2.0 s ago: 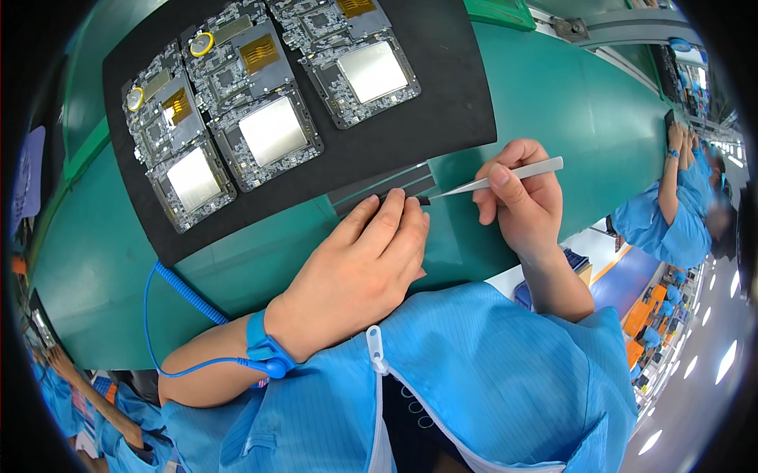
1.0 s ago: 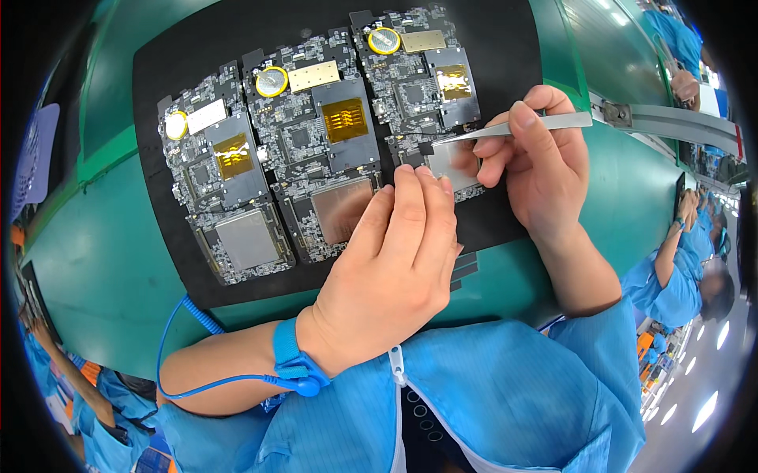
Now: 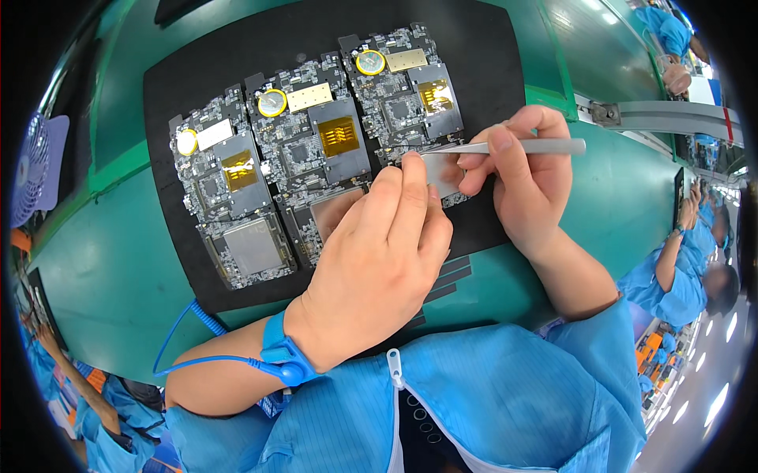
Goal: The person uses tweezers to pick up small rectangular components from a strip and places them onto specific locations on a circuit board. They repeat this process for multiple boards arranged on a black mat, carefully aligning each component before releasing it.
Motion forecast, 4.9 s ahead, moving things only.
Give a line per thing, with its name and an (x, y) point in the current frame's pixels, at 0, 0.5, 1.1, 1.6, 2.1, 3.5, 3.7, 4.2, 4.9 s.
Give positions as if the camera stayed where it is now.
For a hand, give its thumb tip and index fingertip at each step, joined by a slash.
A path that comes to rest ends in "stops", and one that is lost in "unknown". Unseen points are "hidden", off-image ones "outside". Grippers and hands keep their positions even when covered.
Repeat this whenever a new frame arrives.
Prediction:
metal tweezers: (502, 147) (492, 168) (546, 149) (518, 273) (518, 272) (419, 178) (420, 178) (428, 195) (414, 226)
small black rectangular pad: hidden hidden hidden (446, 279) (448, 281) (320, 202) stops
left hand: (420, 254)/(428, 198) (424, 254)/(425, 191) (421, 251)/(430, 192) (417, 330)/(428, 303) (414, 331)/(422, 306) (356, 282)/(343, 233) (357, 284)/(345, 235) (352, 287)/(351, 230) (348, 281)/(339, 232)
right hand: (501, 134)/(508, 120) (479, 165)/(497, 146) (557, 143)/(559, 127) (512, 266)/(518, 256) (516, 268)/(520, 257) (421, 162)/(426, 147) (422, 163)/(427, 147) (423, 185)/(441, 164) (393, 217)/(417, 193)

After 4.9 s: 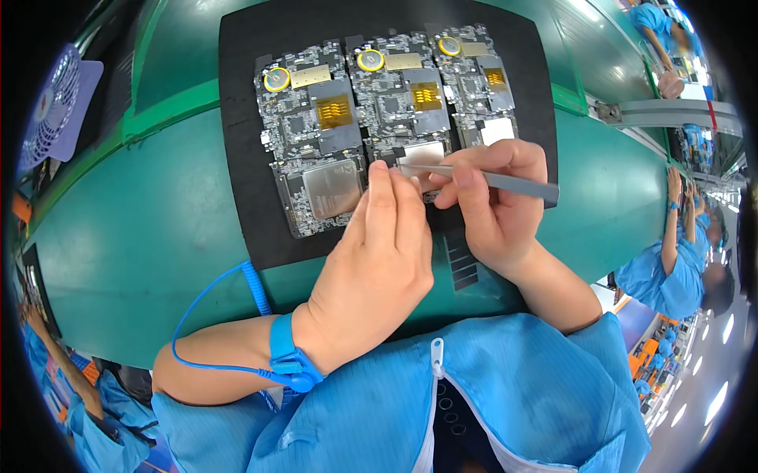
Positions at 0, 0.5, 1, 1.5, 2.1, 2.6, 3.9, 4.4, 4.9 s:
metal tweezers: (478, 177) (549, 246) (541, 244) (543, 242) (511, 170) (422, 146) (414, 167) (403, 195) (601, 172)
small black rectangular pad: hidden (490, 250) (490, 250) (490, 248) (433, 183) (324, 166) (328, 167) (328, 167) hidden
left hand: (402, 241)/(401, 190) (441, 311)/(461, 272) (437, 313)/(455, 274) (441, 311)/(456, 272) (381, 266)/(371, 210) (371, 241)/(347, 200) (357, 251)/(347, 200) (354, 242)/(341, 200) (236, 160)/(224, 135)
right hand: (461, 168)/(480, 150) (550, 237)/(552, 232) (543, 235)/(542, 229) (543, 232)/(545, 226) (524, 152)/(518, 142) (417, 130)/(425, 120) (395, 168)/(416, 143) (367, 189)/(382, 175) (598, 143)/(579, 133)

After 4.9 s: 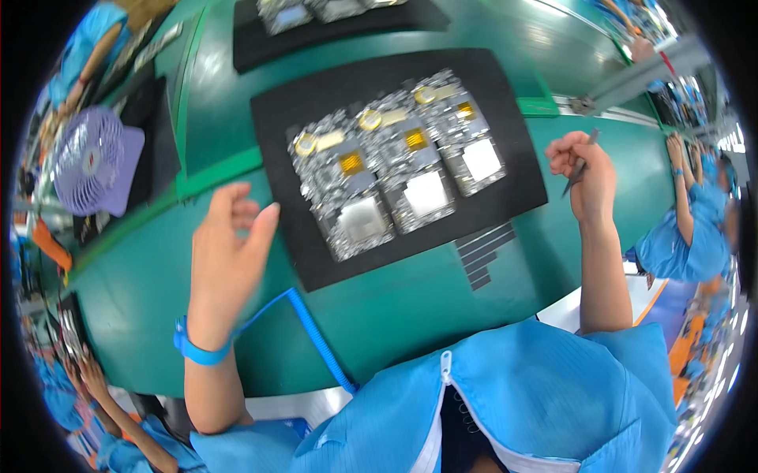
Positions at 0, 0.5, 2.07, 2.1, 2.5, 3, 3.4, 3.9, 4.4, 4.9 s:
metal tweezers: (580, 163) (594, 175) (536, 235) (535, 235) (531, 235) (547, 212) (502, 116) (504, 121) (504, 120) (512, 123)
black mat with three circuit boards: (400, 168) (510, 179) (668, 181) (668, 181) (668, 181) hidden hidden hidden hidden hidden
small black rectangular pad: hidden hidden (484, 256) (484, 256) (484, 256) (501, 230) (458, 144) stops
left hand: (279, 212)/(265, 194) (408, 182)/(396, 187) (426, 299)/(439, 271) (443, 301)/(457, 272) (462, 305)/(472, 270) (465, 308)/(476, 272) (465, 215)/(473, 172) (464, 216)/(471, 176) (464, 210)/(469, 178) (461, 216)/(468, 175)
right hand: (571, 139)/(552, 135) (583, 186)/(581, 174) (524, 231)/(520, 232) (522, 231)/(519, 232) (524, 229)/(520, 231) (550, 199)/(540, 191) (499, 100)/(488, 98) (501, 105)/(491, 101) (499, 107)/(491, 101) (507, 113)/(504, 104)

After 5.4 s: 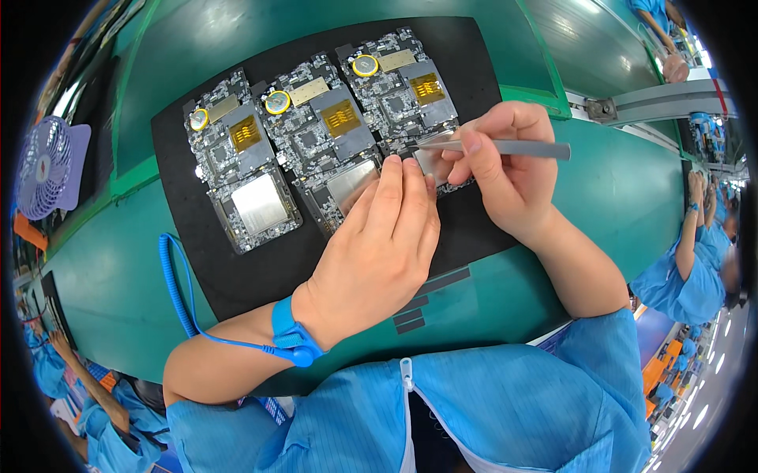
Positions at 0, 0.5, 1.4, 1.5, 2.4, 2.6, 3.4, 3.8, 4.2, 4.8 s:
metal tweezers: (488, 147) (496, 154) (526, 129) (523, 195) (494, 282) (501, 281) (417, 135) (418, 137) (417, 146) (408, 193)
small black rectangular pad: hidden hidden hidden hidden (424, 291) (429, 296) (337, 180) (335, 180) (332, 178) (329, 177)
left hand: (414, 231)/(423, 182) (417, 227)/(426, 180) (408, 289)/(426, 255) (399, 332)/(414, 306) (398, 339)/(404, 322) (398, 342)/(407, 322) (349, 266)/(354, 224) (348, 267)/(351, 227) (346, 262)/(350, 224) (354, 273)/(357, 226)
right hand: (461, 142)/(474, 121) (476, 142)/(486, 127) (524, 111)/(523, 101) (527, 176)/(524, 160) (482, 280)/(491, 262) (498, 274)/(504, 257) (404, 120)/(408, 107) (399, 124)/(406, 111) (388, 140)/(401, 121) (369, 192)/(386, 168)

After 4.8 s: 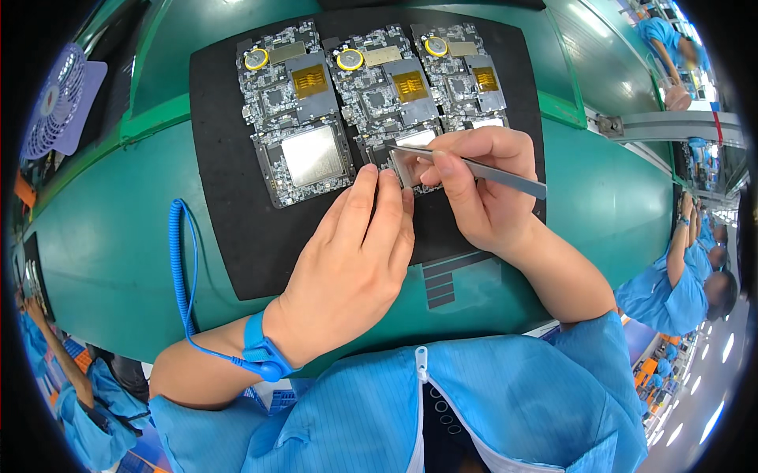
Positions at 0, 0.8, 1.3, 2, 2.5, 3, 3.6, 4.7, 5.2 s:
metal tweezers: (467, 167) (533, 261) (520, 264) (467, 143) (384, 103) (384, 117) (385, 137) (562, 161) (632, 250)
black mat with three circuit boards: (379, 148) (379, 148) (379, 148) (379, 148) (379, 148) (379, 148) (379, 148) (391, 157) (559, 200)
small black rectangular pad: hidden hidden (447, 274) (367, 170) (301, 145) hidden hidden hidden hidden
left hand: (388, 247)/(403, 196) (408, 320)/(424, 300) (409, 326)/(420, 298) (325, 245)/(328, 204) (318, 225)/(316, 183) (317, 224)/(316, 186) (322, 222)/(316, 179) (188, 159)/(188, 171) (533, 182)/(520, 182)
right hand: (428, 162)/(449, 141) (529, 248)/(533, 237) (514, 258)/(517, 247) (469, 122)/(464, 110) (364, 84)/(376, 77) unknown

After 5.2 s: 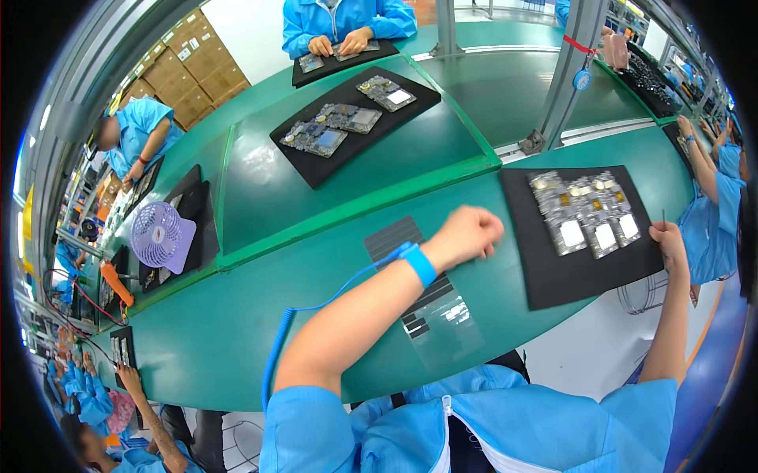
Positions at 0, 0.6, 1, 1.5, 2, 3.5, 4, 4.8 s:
metal tweezers: (663, 225) (630, 188) (503, 290) (473, 294) (471, 292) (473, 214) (476, 223) (488, 209)
black mat with three circuit boards: (580, 231) (605, 203) stops
black mat with three circuit boards: (349, 121) (355, 124) (380, 250) stops
small black rectangular pad: hidden hidden hidden (426, 316) (426, 316) (429, 241) hidden hidden
left hand: (497, 225)/(492, 231) (339, 169)/(333, 166) (337, 335)/(336, 323) (423, 358)/(426, 330) (424, 359)/(425, 330) (433, 287)/(435, 261) stops
right hand: (652, 229)/(651, 227) (611, 176)/(600, 175) (503, 271)/(496, 290) (455, 291)/(462, 296) (454, 290)/(461, 287) (466, 198)/(467, 198) (463, 217)/(471, 203) (481, 200)/(488, 191)

